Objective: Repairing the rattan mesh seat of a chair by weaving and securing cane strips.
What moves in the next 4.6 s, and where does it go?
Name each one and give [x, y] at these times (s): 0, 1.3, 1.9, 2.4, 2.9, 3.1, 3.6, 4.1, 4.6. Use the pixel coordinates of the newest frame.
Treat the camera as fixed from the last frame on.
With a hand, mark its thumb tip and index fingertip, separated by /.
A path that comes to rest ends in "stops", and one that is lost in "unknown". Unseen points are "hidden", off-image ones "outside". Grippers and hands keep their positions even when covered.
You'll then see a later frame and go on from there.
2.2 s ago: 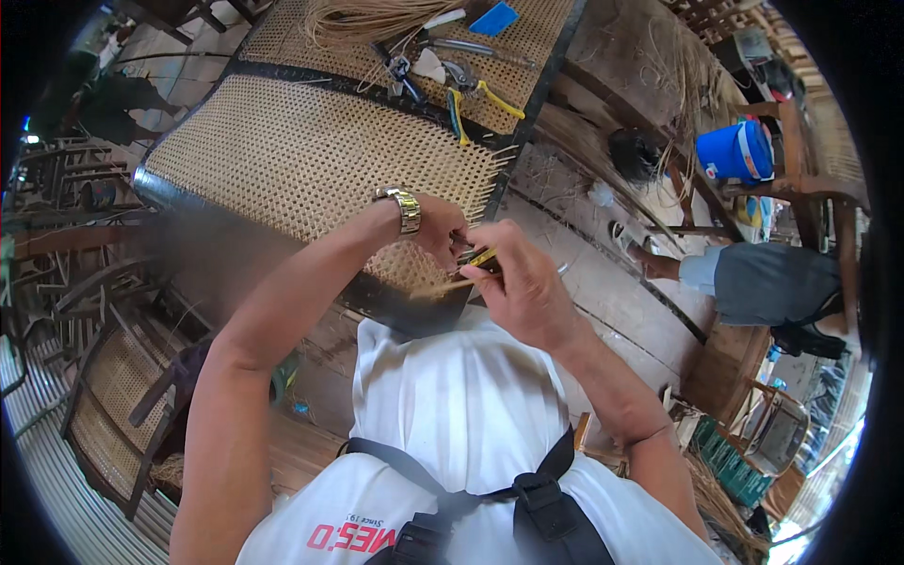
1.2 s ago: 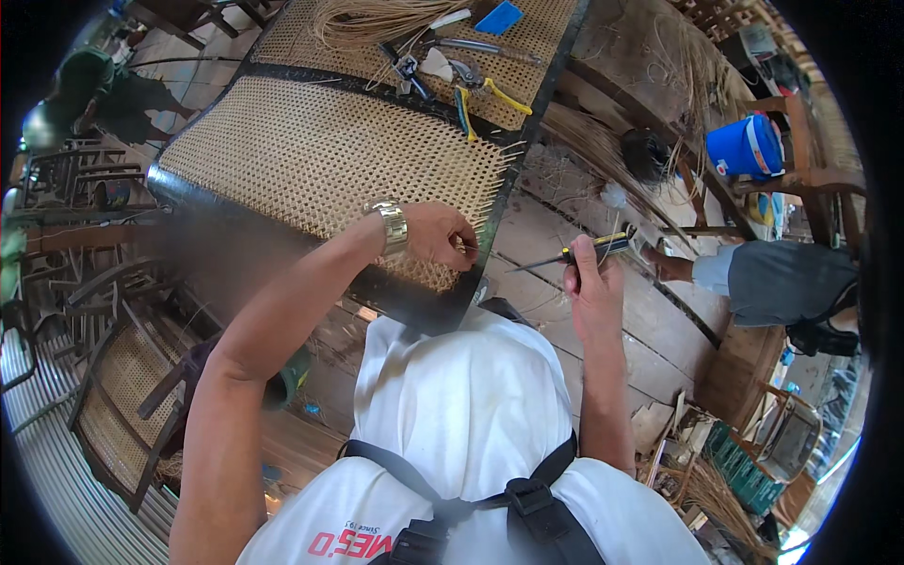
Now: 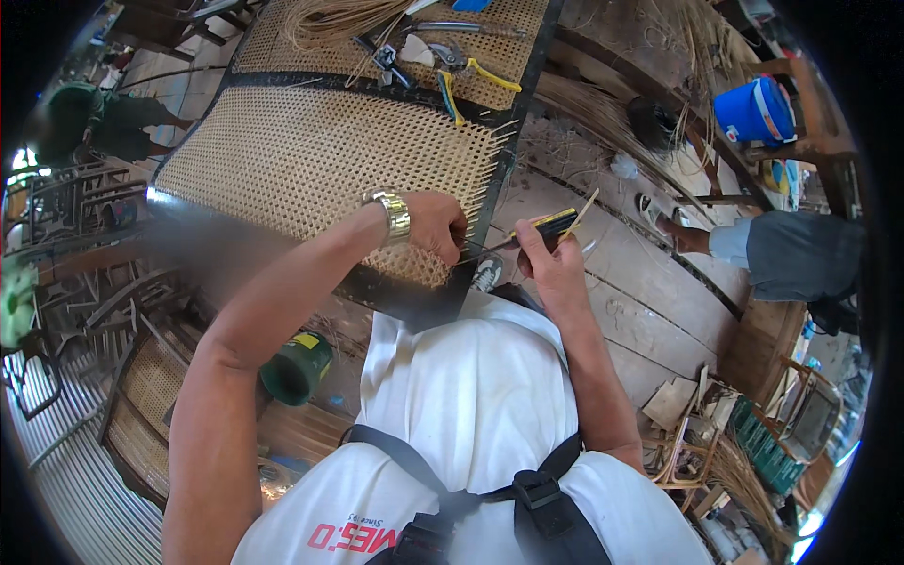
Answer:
yellow and black screwdriver: [537, 232] [485, 252] [489, 249] [654, 144] [545, 304] [516, 306] [491, 311] stops
small steel knife: hidden hidden hidden hidden [408, 166] [383, 128] [396, 88] stops
long thin cane strip: [581, 215] hidden hidden [789, 275] hidden hidden hidden hidden hidden
left hand: [452, 260]/[446, 250] [457, 256]/[450, 249] [463, 223]/[461, 228] [464, 251]/[462, 244] [414, 181]/[405, 170] [392, 131]/[380, 114] [435, 267]/[448, 257] stops
right hand: [521, 225]/[519, 237] [454, 273]/[467, 256] [459, 212]/[456, 176] [658, 171]/[674, 151] [545, 305]/[547, 289] [521, 314]/[522, 298] [500, 316]/[500, 300] [499, 322]/[500, 297] [502, 323]/[503, 298]

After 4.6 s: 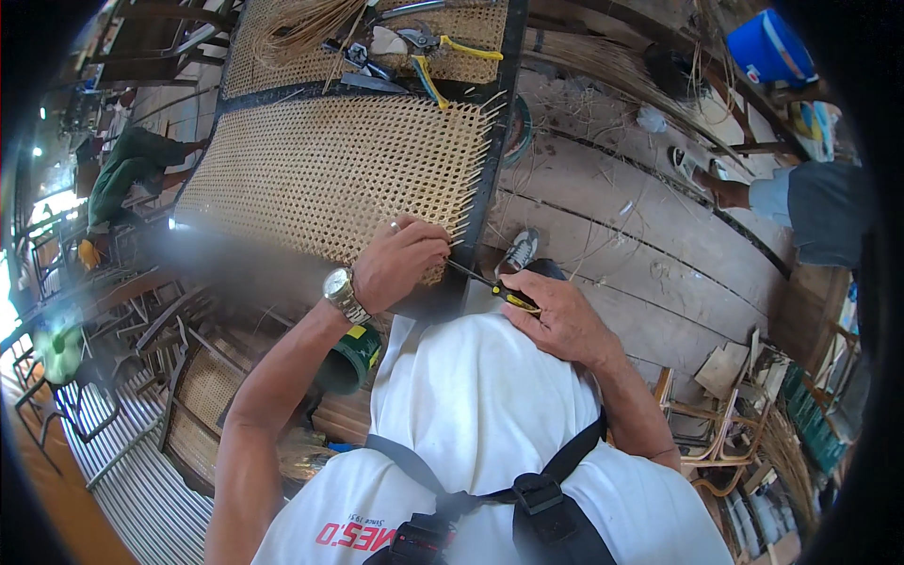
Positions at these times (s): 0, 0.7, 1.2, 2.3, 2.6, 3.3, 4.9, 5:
yellow and black screwdriver: [507, 292] [601, 275] [559, 340] [524, 409] hidden hidden hidden hidden
long thin cane strip: hidden [647, 290] hidden [563, 420] [514, 417] [444, 410] [439, 407] [435, 408]
left hand: [438, 261]/[444, 252] [437, 251]/[432, 242] [433, 288]/[450, 251] [464, 404]/[497, 420] [489, 426]/[514, 446] [498, 447]/[512, 452] [455, 454]/[462, 460] [445, 465]/[453, 471]
right hand: [508, 313]/[508, 286] [604, 285]/[609, 273] [574, 344]/[571, 331] [506, 415]/[512, 420] [423, 422]/[426, 427] [414, 422]/[414, 423] [392, 411]/[384, 415] [391, 410]/[384, 414]

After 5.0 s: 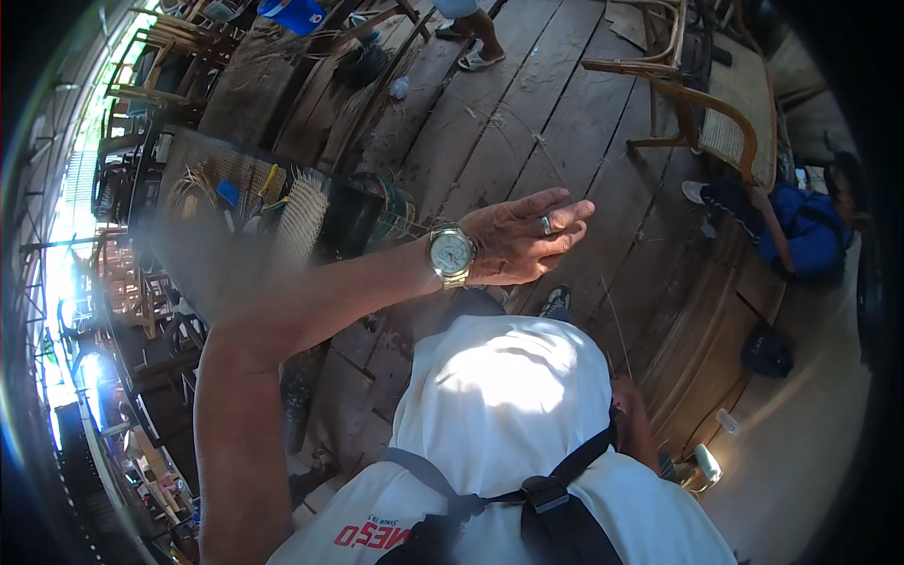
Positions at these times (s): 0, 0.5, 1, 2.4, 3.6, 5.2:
long thin cane strip: [617, 328] [620, 333] [622, 332] [610, 328] [539, 234] [654, 304]
left hand: [546, 245]/[564, 240] [539, 264]/[550, 259] [521, 261]/[529, 258] [593, 268]/[608, 271] [525, 251]/[522, 245] [436, 217]/[432, 213]
right hand: [600, 382]/[605, 394] [597, 387]/[605, 399] [604, 395]/[611, 402] [591, 400]/[590, 411] [512, 269]/[506, 262] [668, 310]/[679, 307]

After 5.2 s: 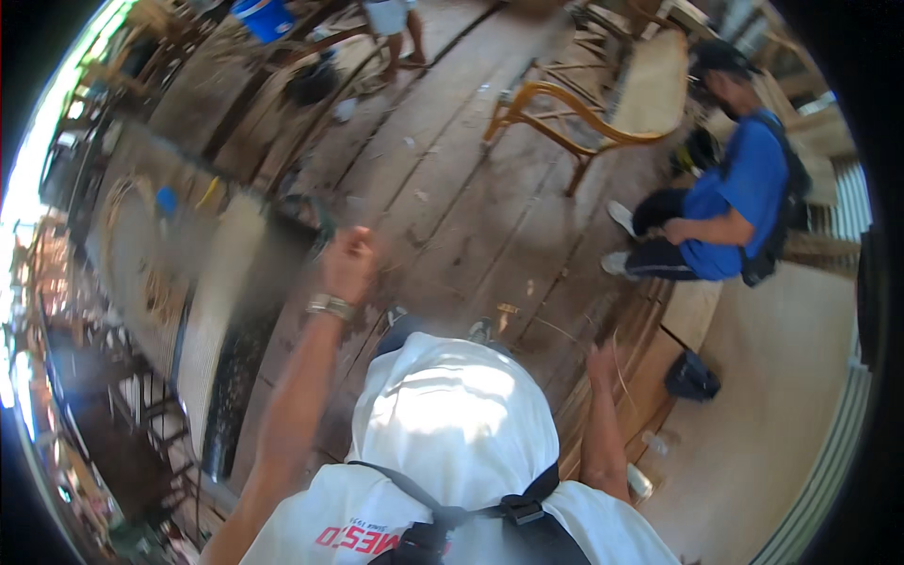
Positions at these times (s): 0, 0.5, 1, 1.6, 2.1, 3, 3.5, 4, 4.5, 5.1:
yellow and black screwdriver: hidden [304, 293] [238, 281] [168, 307] stops
small steel knife: hidden hidden [193, 250] [193, 250] [209, 244] [240, 223] [246, 224] [251, 225] [249, 222] [241, 221]
long thin cane strip: [579, 339] [368, 304] [438, 272] hidden hidden [279, 210] [283, 212] stops
left hand: [370, 245]/[366, 240] [350, 305]/[345, 308] [283, 286]/[291, 277] [212, 275]/[210, 265] [214, 256]/[211, 256] [258, 228]/[258, 242] [250, 229]/[254, 233] [268, 228]/[270, 240] [265, 228]/[269, 243] [261, 228]/[256, 241]
right hand: [593, 345]/[605, 342] [384, 311]/[381, 305] [494, 284]/[493, 279] [461, 249]/[462, 249] [448, 219]/[451, 219] [280, 199]/[292, 198] [282, 202]/[298, 201] stops

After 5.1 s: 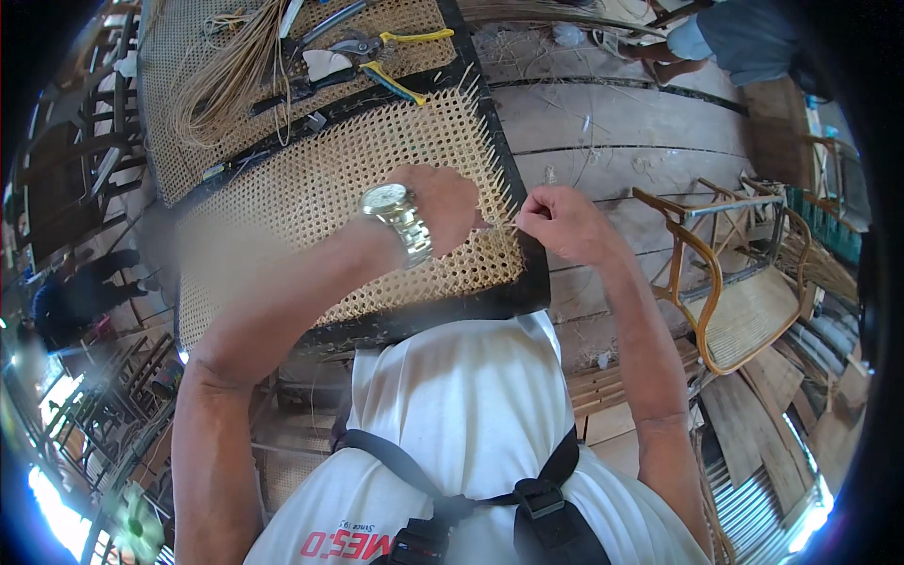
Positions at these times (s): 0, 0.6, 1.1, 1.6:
long thin cane strip: [507, 225] [520, 229] [532, 232] [519, 228]
left hand: [477, 223]/[448, 214] [474, 228]/[448, 215] [472, 208]/[434, 205] [453, 135]/[409, 120]
right hand: [521, 220]/[530, 226] [516, 217]/[525, 215] [565, 244]/[565, 238] [511, 175]/[487, 152]

